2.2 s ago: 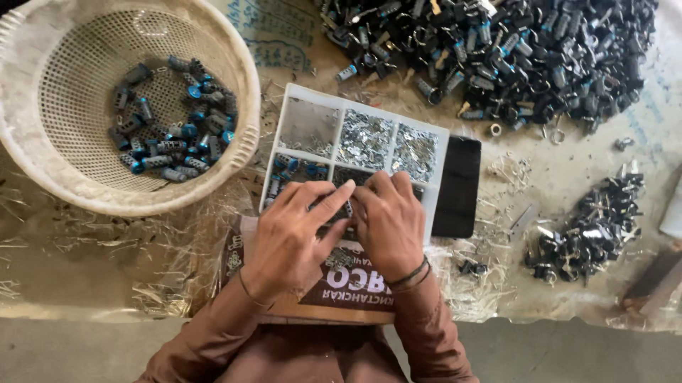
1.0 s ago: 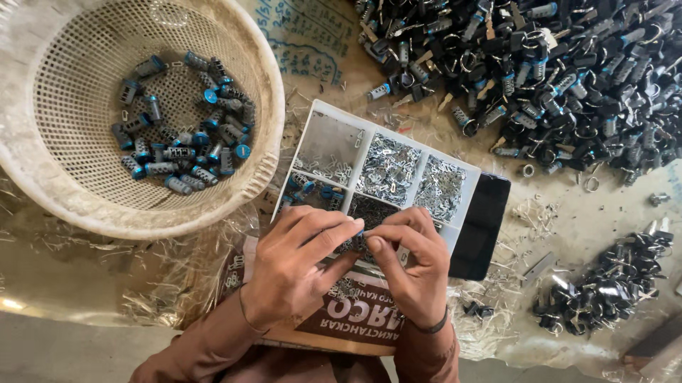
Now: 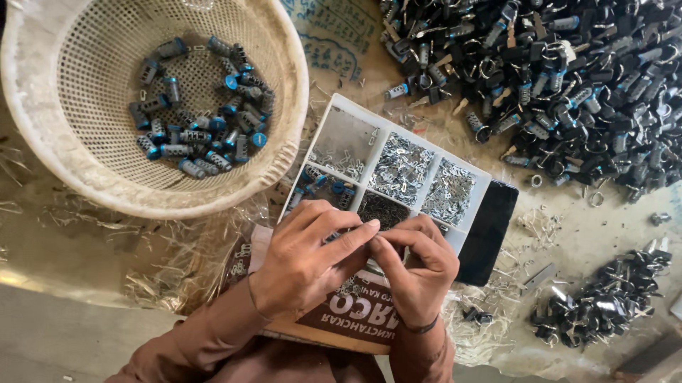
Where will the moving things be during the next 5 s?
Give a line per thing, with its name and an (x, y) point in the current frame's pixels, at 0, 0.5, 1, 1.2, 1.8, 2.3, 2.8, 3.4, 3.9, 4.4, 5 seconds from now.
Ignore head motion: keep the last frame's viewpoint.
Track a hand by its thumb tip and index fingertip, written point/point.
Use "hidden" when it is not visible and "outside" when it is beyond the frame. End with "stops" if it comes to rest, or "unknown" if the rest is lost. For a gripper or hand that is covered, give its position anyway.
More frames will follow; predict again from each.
right hand: (376, 241)/(382, 235) (385, 224)/(396, 211) (376, 241)/(385, 232) (371, 241)/(382, 233) (387, 226)/(390, 217) (373, 241)/(381, 231) (379, 248)/(384, 238) (373, 249)/(380, 238) (371, 223)/(376, 210) (382, 246)/(380, 240) (373, 249)/(378, 238)

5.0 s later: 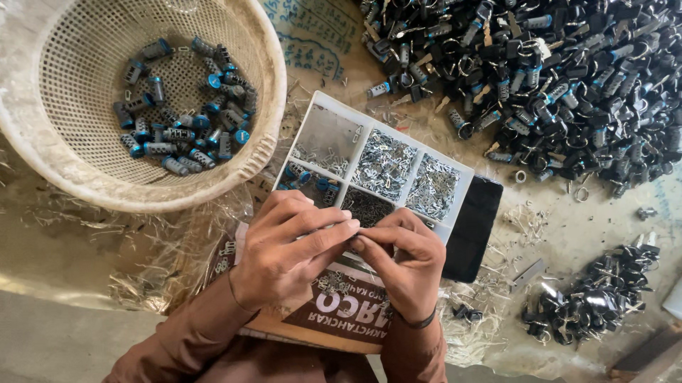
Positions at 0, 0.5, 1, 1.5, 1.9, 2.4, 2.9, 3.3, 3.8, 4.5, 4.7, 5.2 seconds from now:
grey lock cylinder with blue cap: (350, 240) (350, 233) (344, 256) (337, 281) (303, 296) (302, 355) (333, 374) (282, 307) (311, 333) (335, 358) stops
left hand: (345, 246)/(351, 226) (341, 245)/(348, 218) (339, 268)/(338, 243) (336, 287)/(336, 264) (314, 313)/(294, 274) (299, 369)/(299, 342) (329, 380)/(339, 360) (284, 322)/(281, 294) (308, 346)/(313, 316) (324, 367)/(341, 343) (318, 365)/(337, 343) (313, 366)/(340, 343)
right hand: (358, 244)/(363, 233) (360, 243)/(363, 235) (357, 267)/(361, 251) (359, 308)/(356, 269) (293, 372)/(302, 351) (315, 360)/(326, 324) (330, 370)/(337, 342) (345, 350)/(371, 338) (334, 355)/(388, 331) (367, 367)/(377, 367) (352, 366)/(362, 365) (345, 352)/(359, 334)

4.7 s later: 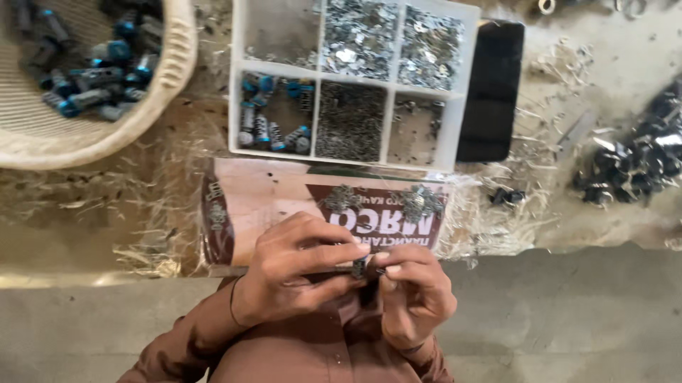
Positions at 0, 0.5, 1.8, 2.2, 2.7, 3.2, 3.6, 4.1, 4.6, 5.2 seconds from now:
grey lock cylinder with blue cap: (359, 266) (358, 264) (325, 247) (360, 272) (360, 271) (374, 273) hidden hidden hidden hidden
left hand: (349, 277)/(360, 248) (344, 279)/(363, 247) (324, 261)/(323, 226) (348, 285)/(360, 252) (350, 284)/(364, 251) (362, 281)/(385, 256) (365, 266)/(382, 243) (364, 256)/(379, 235) stops
right hand: (387, 270)/(396, 266) (378, 260)/(388, 240) (360, 275)/(354, 265) (384, 280)/(392, 277) (375, 266)/(379, 259) (378, 271)/(384, 260) (378, 263)/(382, 253) (381, 256)/(389, 247) (374, 260)/(385, 244) (382, 260)/(391, 249)

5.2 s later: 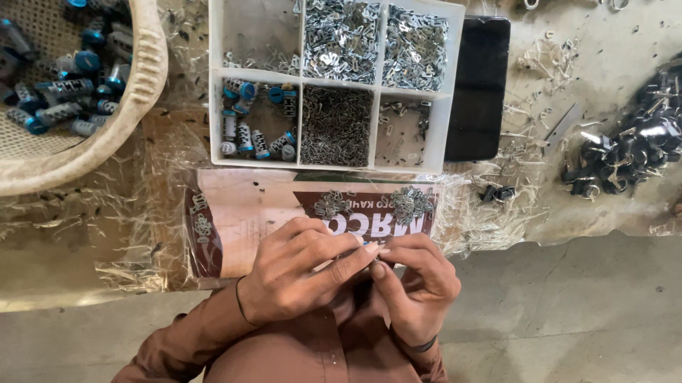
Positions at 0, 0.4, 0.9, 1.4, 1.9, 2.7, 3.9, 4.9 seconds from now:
grey lock cylinder with blue cap: hidden hidden hidden (358, 259) (339, 273) (354, 272) hidden (367, 291)
left hand: (355, 263)/(372, 247) (357, 264)/(372, 249) (355, 267)/(361, 247) (354, 263)/(359, 242) (341, 280)/(336, 260) (351, 275)/(351, 256) (360, 268)/(364, 257) (364, 290)/(368, 272)
right hand: (375, 264)/(383, 253) (382, 267)/(388, 257) (396, 264)/(402, 255) (405, 230)/(419, 227) (470, 339)/(443, 382) (339, 239)/(351, 225) (389, 271)/(395, 260) (398, 273)/(407, 253)

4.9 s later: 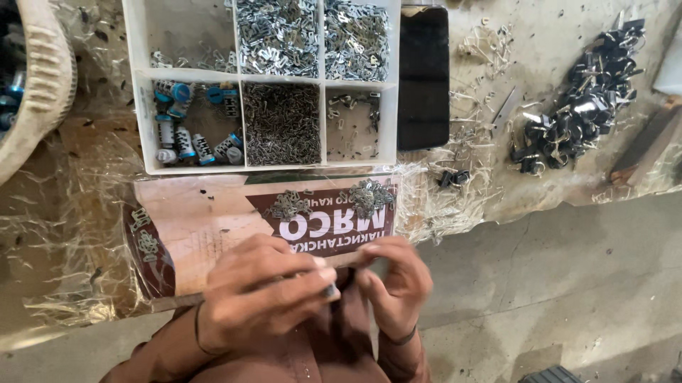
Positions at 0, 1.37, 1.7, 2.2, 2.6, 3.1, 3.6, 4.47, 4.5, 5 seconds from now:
grey lock cylinder with blue cap: (329, 289) (344, 278) (344, 280) (335, 274) (332, 275) (331, 271) (268, 298) (106, 293) (110, 292) (247, 282)
left hand: (328, 288)/(327, 269) (343, 283)/(344, 258) (344, 285)/(346, 262) (332, 283)/(334, 257) (326, 286)/(329, 254) (324, 279)/(335, 252) (264, 307)/(258, 283) (134, 296)/(73, 279) (136, 295)/(78, 277) (253, 296)/(234, 263)
right hand: (363, 267)/(371, 245) (359, 265)/(363, 256) (352, 246)/(360, 242) (370, 229)/(381, 226) (344, 267)/(360, 267) (339, 272)/(346, 258) (308, 284)/(308, 261) (227, 282)/(223, 234) (233, 282)/(227, 242) (297, 266)/(298, 256)

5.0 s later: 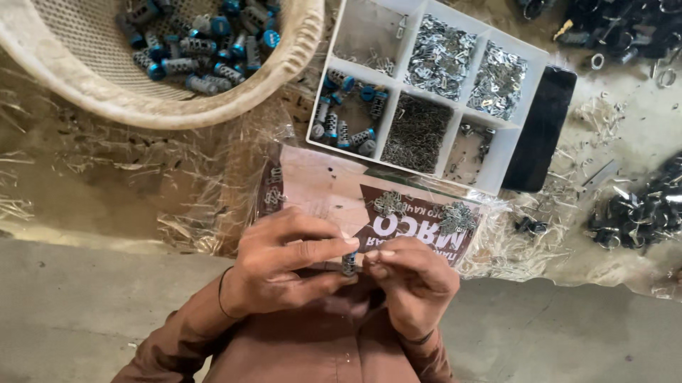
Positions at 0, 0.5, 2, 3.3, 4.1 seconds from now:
grey lock cylinder with blue cap: (350, 262) (367, 260) (279, 232) (323, 243) (342, 256)
left hand: (345, 276)/(350, 241) (358, 277)/(364, 241) (285, 247)/(265, 222) (318, 260)/(317, 227) (334, 260)/(343, 237)
right hand: (374, 264)/(383, 254) (382, 254)/(401, 252) (331, 254)/(337, 234) (369, 263)/(373, 257) (360, 253)/(366, 249)

